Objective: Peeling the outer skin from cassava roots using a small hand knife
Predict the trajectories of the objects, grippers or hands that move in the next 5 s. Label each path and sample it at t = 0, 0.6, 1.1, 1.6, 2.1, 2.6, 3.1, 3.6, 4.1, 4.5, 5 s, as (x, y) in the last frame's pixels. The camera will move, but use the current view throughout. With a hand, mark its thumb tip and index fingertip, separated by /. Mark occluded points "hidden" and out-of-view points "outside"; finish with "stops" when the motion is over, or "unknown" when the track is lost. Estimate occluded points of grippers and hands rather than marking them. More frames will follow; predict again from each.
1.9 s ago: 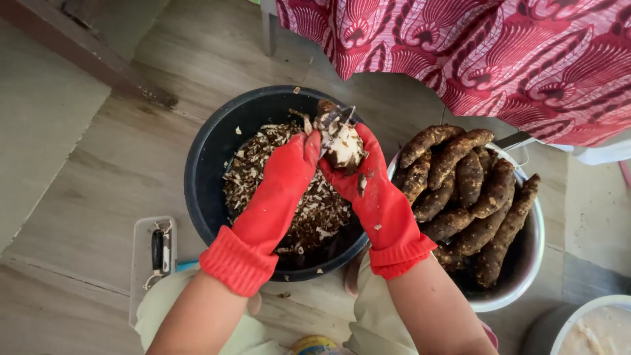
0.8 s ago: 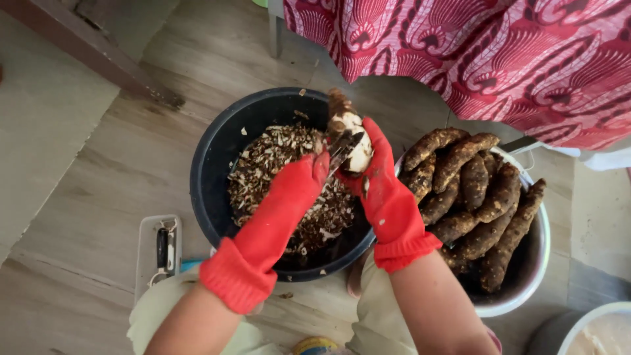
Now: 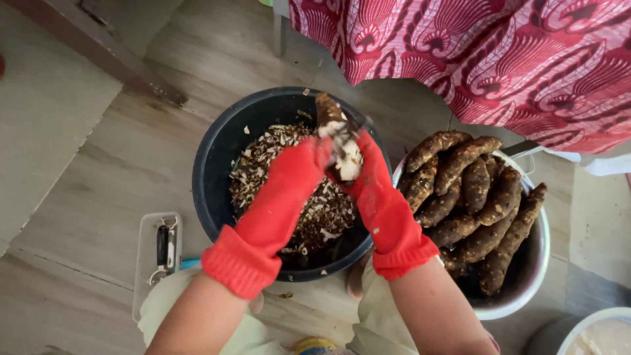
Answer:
partly peeled cassava root: (339, 141) (344, 137) (348, 138) (341, 138) (337, 140) (343, 138) (347, 139) (344, 146) (368, 141) (350, 143) (354, 139)
small yellow-handled knife: (333, 150) (336, 162) (334, 141) (319, 118) (312, 114) (320, 131) (330, 150) (336, 140) (357, 182) (333, 133) (334, 128)
left hand: (330, 154)/(322, 159) (332, 160)/(331, 166) (314, 129)/(330, 144) (319, 129)/(320, 134) (295, 119)/(303, 125) (304, 132)/(315, 147) (323, 148)/(320, 156) (323, 141)/(318, 142) (346, 176)/(337, 182) (325, 137)/(330, 153) (323, 135)/(330, 151)
right hand: (373, 126)/(351, 131) (365, 130)/(347, 134) (362, 130)/(352, 130) (370, 125)/(345, 123) (365, 126)/(342, 127) (364, 122)/(342, 126) (369, 127)/(342, 132) (368, 131)/(345, 136) (392, 123)/(374, 127) (366, 120)/(351, 133) (374, 123)/(347, 133)

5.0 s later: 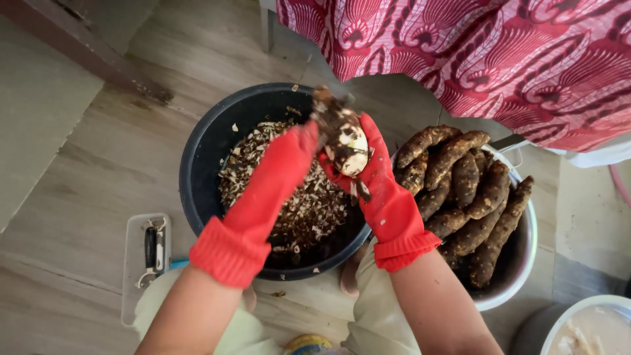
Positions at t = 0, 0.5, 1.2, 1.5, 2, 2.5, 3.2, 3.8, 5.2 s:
partly peeled cassava root: (343, 137) (343, 131) (342, 134) (349, 130) (350, 133) (340, 131) (326, 136) (331, 137) (340, 131)
small yellow-handled knife: (322, 126) (329, 146) (317, 118) (341, 179) (338, 166) (329, 161) (315, 148) (321, 148) (331, 171)
left hand: (311, 134)/(318, 150) (322, 148)/(324, 155) (303, 124)/(311, 137) (340, 190)/(334, 200) (323, 163)/(325, 162) (316, 155)/(317, 160) (308, 136)/(309, 152) (305, 141)/(300, 146) (315, 165)/(311, 183)
right hand: (362, 121)/(335, 131) (360, 112)/(339, 120) (363, 113)/(333, 126) (363, 108)/(348, 123) (369, 114)/(346, 119) (366, 116)/(336, 120) (358, 117)/(325, 123) (361, 118)/(324, 123) (372, 115)/(339, 120)

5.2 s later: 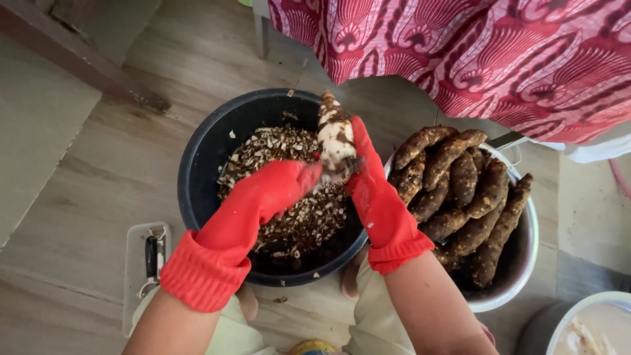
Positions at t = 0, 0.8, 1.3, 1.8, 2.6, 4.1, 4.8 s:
partly peeled cassava root: (335, 135) (331, 138) (338, 139) (351, 135) (360, 123) (335, 138) (335, 136)
small yellow-handled knife: (327, 176) (325, 175) (323, 164) (338, 165) (308, 134) (318, 141) (323, 158)
left hand: (311, 170)/(308, 188) (308, 174)/(314, 183) (309, 163)/(311, 168) (330, 175)/(332, 177) (320, 149)/(313, 154) (349, 172)/(314, 145) (347, 155)/(323, 157)
right hand: (366, 118)/(334, 124) (355, 116)/(326, 127) (363, 114)/(332, 122) (369, 113)/(362, 121) (390, 107)/(353, 107) (352, 118)/(325, 118) (353, 118)/(325, 120)

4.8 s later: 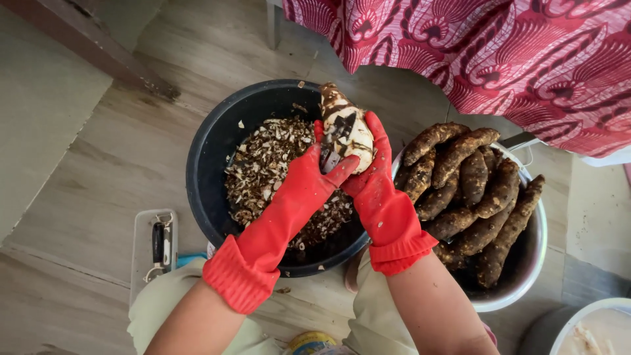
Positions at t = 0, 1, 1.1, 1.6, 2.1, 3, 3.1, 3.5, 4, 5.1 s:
partly peeled cassava root: (346, 131) (335, 132) (335, 129) (342, 129) (342, 128) (348, 134) (348, 133) (345, 134) (360, 111) (347, 178)
small yellow-handled knife: (332, 153) (327, 157) (334, 169) (335, 153) (334, 154) (335, 151) (334, 153) (337, 173) (277, 137) (323, 184)
left hand: (358, 150)/(333, 151) (350, 166)/(319, 146) (354, 174)/(329, 167) (361, 172)/(327, 139) (359, 173)/(326, 141) (359, 175)/(323, 133) (356, 174)/(323, 135) (358, 181)/(332, 164) (288, 146)/(277, 136) (314, 214)/(315, 173)
right hand: (365, 113)/(336, 114) (341, 127)/(322, 127) (363, 120)/(336, 134) (357, 119)/(333, 119) (360, 124)/(347, 119) (361, 113)/(349, 125) (356, 110)/(349, 118) (361, 119)/(353, 124) (394, 99)/(343, 106) (375, 157)/(341, 159)

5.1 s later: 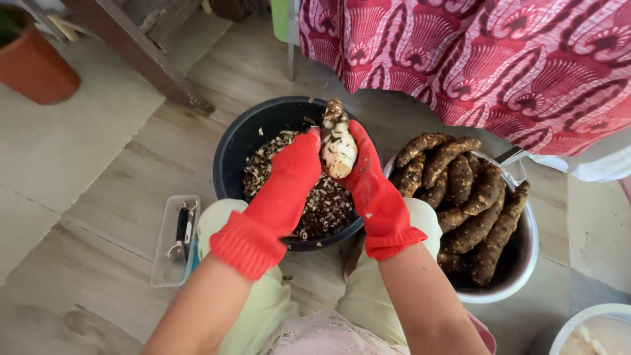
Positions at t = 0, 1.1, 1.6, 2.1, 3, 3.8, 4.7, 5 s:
partly peeled cassava root: (337, 141) (334, 165) (331, 178) (330, 183) (319, 187) (314, 194) (315, 196) (324, 190)
small yellow-handled knife: (319, 141) (323, 186) (316, 198) (314, 198) (301, 185) (295, 198) (293, 181) (307, 204)
left hand: (312, 158)/(314, 137) (307, 192)/(314, 173) (305, 206)/(310, 186) (304, 201)/(305, 194) (297, 189)/(296, 189) (289, 206)/(291, 194) (289, 188)/(289, 184) (300, 210)/(302, 203)
right hand: (355, 124)/(333, 128) (338, 144)/(328, 144) (334, 166)/(319, 174) (340, 165)/(328, 174) (315, 181)/(320, 173) (301, 199)/(317, 178) (315, 189)/(314, 182) (328, 182)/(322, 184)

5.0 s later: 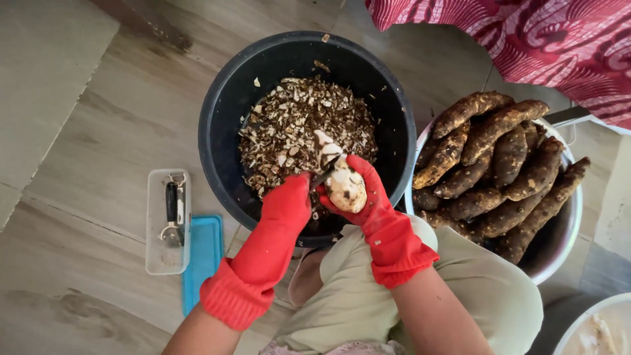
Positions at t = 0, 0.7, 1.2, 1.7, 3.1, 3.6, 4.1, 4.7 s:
partly peeled cassava root: (340, 177) (337, 178) (339, 178) (327, 180) (335, 170) stops
small yellow-handled knife: (314, 181) (302, 152) (297, 142) (287, 142) (311, 170) (311, 164) (311, 162) (309, 169)
left hand: (306, 190)/(308, 178) (296, 146)/(309, 142) (305, 145)/(304, 145) (310, 132)/(298, 142) (301, 178)/(306, 163) (303, 177)/(307, 160) (303, 172)/(305, 139) (271, 212)/(276, 194)
right hand: (345, 167)/(337, 166) (350, 162)/(319, 177) (355, 159)/(322, 172) (345, 159)/(321, 162) (347, 153)/(328, 161) (352, 150)/(330, 159) (343, 157)/(326, 164) (332, 170)/(335, 150)

